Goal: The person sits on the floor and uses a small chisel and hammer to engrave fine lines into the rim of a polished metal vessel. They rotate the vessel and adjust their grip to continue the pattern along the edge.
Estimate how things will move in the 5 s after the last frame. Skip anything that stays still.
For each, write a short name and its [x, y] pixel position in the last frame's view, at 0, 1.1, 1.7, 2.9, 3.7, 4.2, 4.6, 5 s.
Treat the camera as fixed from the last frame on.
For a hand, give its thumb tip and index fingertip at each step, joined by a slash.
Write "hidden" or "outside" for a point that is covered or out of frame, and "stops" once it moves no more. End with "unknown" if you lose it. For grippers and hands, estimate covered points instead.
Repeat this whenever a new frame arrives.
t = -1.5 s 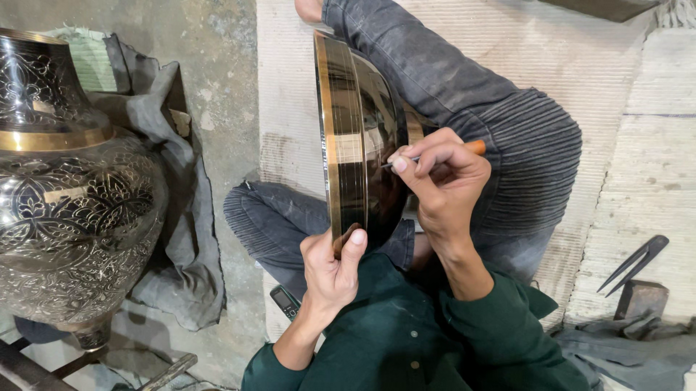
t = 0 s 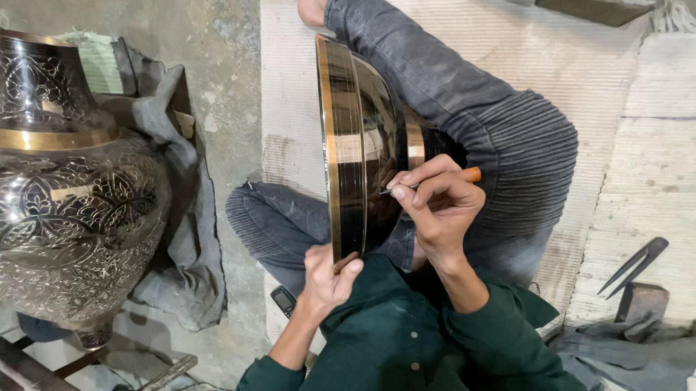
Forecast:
orange-handled engraving chisel: [432, 182] [431, 144] [429, 158] [428, 179] [434, 145] [433, 152] [430, 160] [429, 169]
left hand: [363, 252]/[357, 248] [357, 219]/[360, 221] [356, 218]/[360, 219] [360, 227]/[357, 218] [363, 229]/[361, 219] [361, 228]/[358, 215] stops
right hand: [397, 185]/[414, 201] [396, 149]/[413, 162] [393, 162]/[412, 178] [393, 185]/[410, 200] [398, 148]/[416, 161] [397, 156]/[416, 171] [394, 165]/[414, 183] [393, 172]/[411, 189]

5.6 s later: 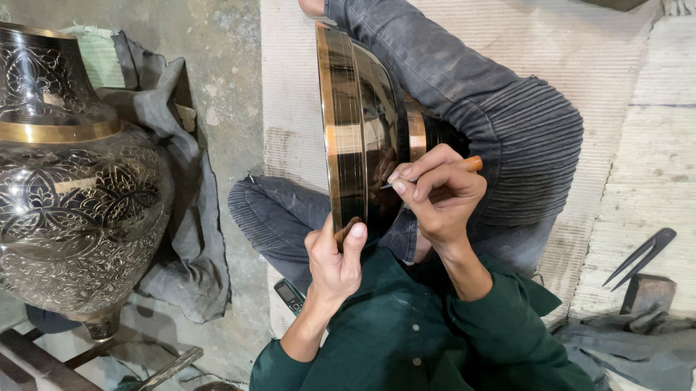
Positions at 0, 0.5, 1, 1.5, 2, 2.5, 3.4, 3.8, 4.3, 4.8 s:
orange-handled engraving chisel: [432, 175] [432, 180] [432, 140] [435, 145] [435, 157] [432, 168] [434, 150] [435, 151] [434, 158] [434, 166]
left hand: [362, 221]/[361, 212] [361, 232]/[359, 216] [360, 226]/[358, 240] [364, 217]/[360, 236] [363, 213]/[358, 233] [362, 212]/[360, 228] [359, 227]/[359, 218] [360, 221]/[362, 217] [359, 215]/[361, 212] [359, 210]/[360, 203]
right hand: [395, 181]/[414, 196] [396, 183]/[414, 197] [399, 145]/[415, 158] [400, 149]/[420, 164] [399, 160]/[419, 179] [396, 173]/[413, 189] [400, 152]/[420, 169] [399, 155]/[419, 172] [398, 161]/[417, 180] [396, 168]/[413, 184]

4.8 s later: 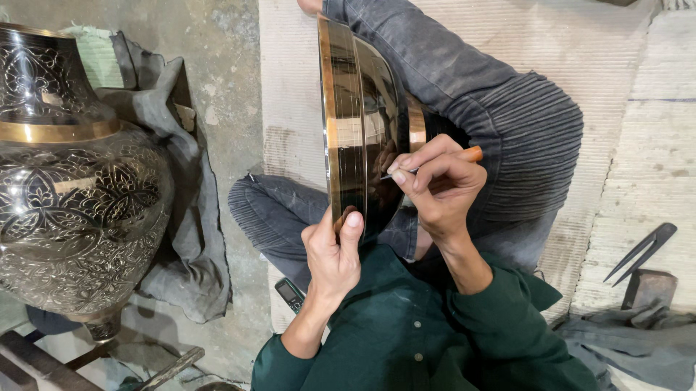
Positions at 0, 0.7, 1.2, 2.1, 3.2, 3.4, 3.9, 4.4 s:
left hand: [358, 211]/[359, 204] [361, 241]/[352, 222] [360, 228]/[359, 217] [362, 237]/[351, 233] [361, 217]/[351, 217] [362, 241]/[354, 227] [359, 236]/[355, 225] [358, 216]/[357, 217]

